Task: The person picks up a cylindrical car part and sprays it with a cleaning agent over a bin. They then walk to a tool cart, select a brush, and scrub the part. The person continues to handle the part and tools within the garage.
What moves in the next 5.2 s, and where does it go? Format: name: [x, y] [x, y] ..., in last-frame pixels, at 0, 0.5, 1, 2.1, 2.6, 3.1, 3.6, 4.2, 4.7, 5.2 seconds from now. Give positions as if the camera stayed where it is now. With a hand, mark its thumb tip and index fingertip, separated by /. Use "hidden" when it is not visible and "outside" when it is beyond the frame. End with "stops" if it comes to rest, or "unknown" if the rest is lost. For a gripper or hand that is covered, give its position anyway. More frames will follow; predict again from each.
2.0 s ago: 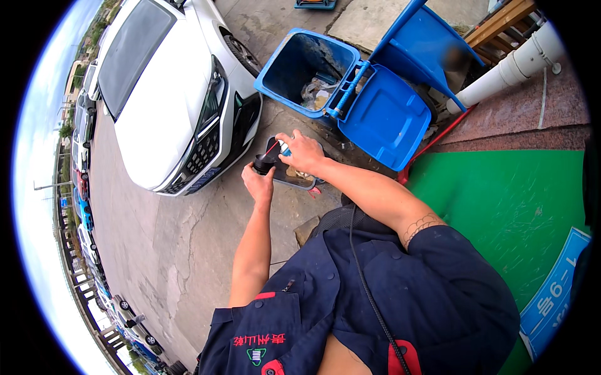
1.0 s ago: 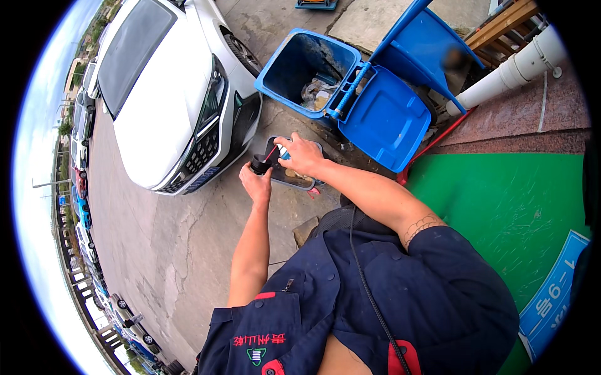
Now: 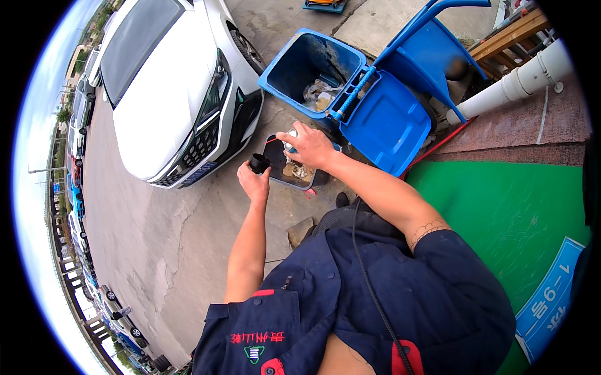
black cylindrical filter housing cap: [258, 164] [260, 167] [263, 173] [269, 172] [259, 167] [258, 164] [261, 161] [255, 167] [261, 158] [263, 158]
blue spray can with red straw: [293, 145] [308, 137] [340, 154] [388, 142] [385, 142] [394, 157] [384, 170] [299, 158] [294, 151] [297, 148]
left hand: [268, 169]/[247, 162] [269, 173]/[250, 167] [272, 178]/[252, 172] [278, 177]/[257, 171] [267, 172]/[249, 167] [261, 157]/[255, 164] [268, 163]/[259, 157] [265, 176]/[244, 158] [271, 166]/[246, 154] [270, 168]/[251, 153]
right hand: [288, 154]/[277, 135] [295, 150]/[283, 145] [316, 176]/[312, 174] [355, 156]/[383, 125] [374, 120]/[385, 96] [386, 133]/[400, 111] [370, 153]/[381, 126] [293, 167]/[277, 145] [286, 161]/[272, 143] [292, 160]/[276, 144]

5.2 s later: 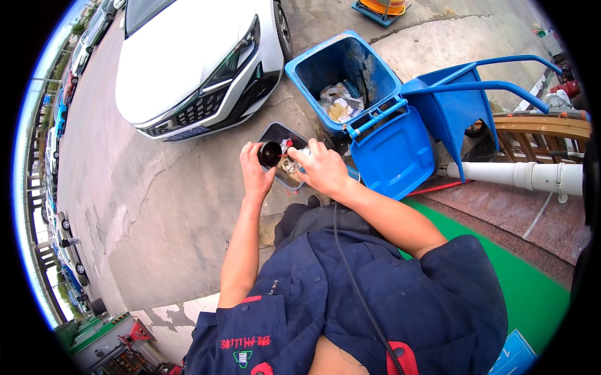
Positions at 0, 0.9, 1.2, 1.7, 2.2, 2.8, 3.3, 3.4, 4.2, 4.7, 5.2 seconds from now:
black cylindrical filter housing cap: [269, 154] [268, 157] [268, 158] [274, 160] [273, 163] [278, 163] stops
blue spray can with red straw: [312, 160] [303, 161] [302, 160] [304, 160] [303, 160] [303, 160] [304, 159] [304, 159] [301, 161] stops
left hand: [272, 166]/[259, 145] [270, 169]/[258, 149] [274, 167]/[257, 150] [282, 167]/[261, 153] [283, 170]/[260, 159] [286, 170]/[266, 158] [288, 170]/[269, 157] [288, 171]/[269, 157] [290, 172]/[269, 158] [290, 171]/[269, 156] [285, 168]/[265, 154]

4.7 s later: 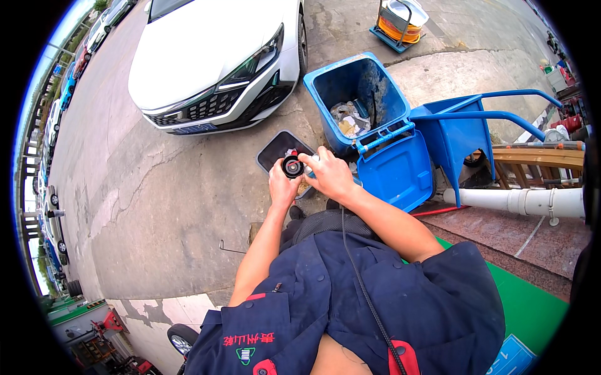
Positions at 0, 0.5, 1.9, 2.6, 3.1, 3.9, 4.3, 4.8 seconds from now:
black cylindrical filter housing cap: [292, 167] [290, 165] [285, 165] [287, 168] [288, 169] [282, 168] [279, 162] [265, 156]
blue spray can with red straw: [314, 167] [313, 169] [315, 171] [317, 170] [318, 170] [348, 160] [400, 210] [383, 231]
left hand: [300, 176]/[280, 159] [295, 173]/[277, 157] [287, 175]/[274, 157] [291, 177]/[275, 160] [292, 178]/[276, 162] [290, 174]/[271, 161] [286, 170]/[270, 155] [265, 165]/[260, 144]
right hand: [307, 177]/[301, 156] [307, 178]/[300, 158] [310, 180]/[302, 159] [312, 178]/[303, 156] [313, 177]/[305, 156] [338, 162]/[341, 140] [387, 199]/[394, 183] [374, 221]/[384, 209]

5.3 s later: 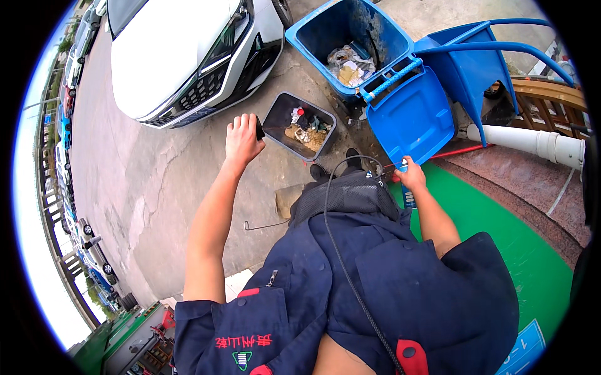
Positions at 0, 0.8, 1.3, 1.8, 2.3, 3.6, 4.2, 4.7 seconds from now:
black cylindrical filter housing cap: [257, 128] [251, 103] [217, 93] [238, 176] [260, 225] [315, 349] [363, 300] [381, 340]
blue spray can with red straw: [408, 187] [409, 188] [414, 191] [418, 193] [415, 159] hidden [252, 307] [295, 324]
left hand: [257, 140]/[253, 118] [251, 115]/[258, 97] [223, 106]/[207, 80] [236, 172]/[234, 174] [255, 225]/[256, 225] [312, 344]/[318, 353] [361, 304]/[365, 301] [376, 342]/[384, 340]
right hand: [396, 172]/[404, 158] [400, 178]/[408, 164] [404, 175]/[414, 164] [408, 178]/[417, 167] [396, 148]/[402, 133] [288, 223]/[279, 219] [263, 312]/[257, 314] [302, 330]/[294, 329]

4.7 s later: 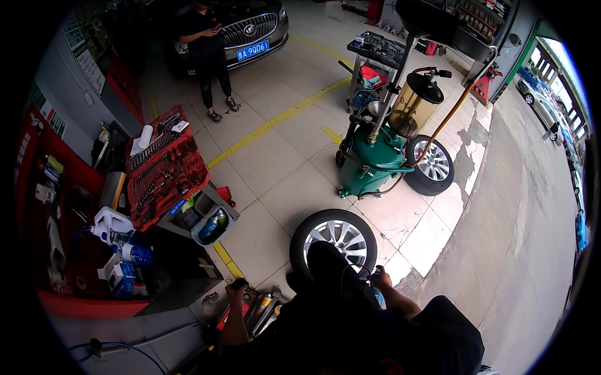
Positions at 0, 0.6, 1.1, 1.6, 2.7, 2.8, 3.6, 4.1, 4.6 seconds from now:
black cylindrical filter housing cap: [239, 285] hidden hidden [245, 88] [270, 44] [276, 37] [294, 39] [281, 48] [307, 42]
blue spray can with red straw: [377, 293] [337, 208] [315, 115] [322, 137] [367, 64] [370, 69] [371, 79] hidden hidden
left hand: [245, 285]/[234, 282] [242, 230]/[233, 231] [250, 147]/[244, 153] [250, 85]/[244, 89] [273, 44]/[269, 44] [278, 37]/[275, 37] [297, 40]/[293, 38] [285, 48]/[283, 49] [308, 41]/[307, 42]
right hand: [366, 279]/[376, 267] [327, 195]/[335, 190] [309, 109]/[318, 103] [312, 132]/[325, 138] [363, 65]/[371, 63] [366, 69]/[375, 69] [366, 77]/[366, 82] [333, 58]/[336, 63] [294, 75]/[293, 79]

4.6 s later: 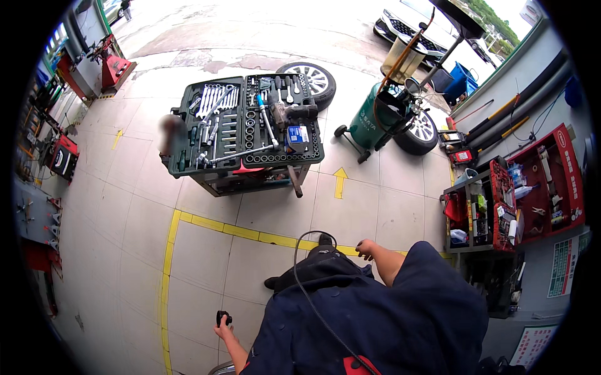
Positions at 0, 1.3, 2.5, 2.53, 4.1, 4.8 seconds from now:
black cylindrical filter housing cap: [224, 319] [271, 165] [267, 177] [266, 179] [257, 182] [260, 180]
small blue and white box: [297, 138] [287, 136] [273, 110] [264, 105] [255, 133] [255, 133]
left hand: [225, 316]/[219, 321] [280, 168]/[262, 164] [265, 180]/[261, 178] [264, 181]/[260, 179] [257, 182]/[251, 183] [261, 181]/[255, 181]
right hand: [354, 249]/[354, 248] [293, 149]/[282, 127] [273, 118]/[266, 98] [267, 112]/[262, 92] [297, 124]/[287, 108] [295, 126]/[286, 106]

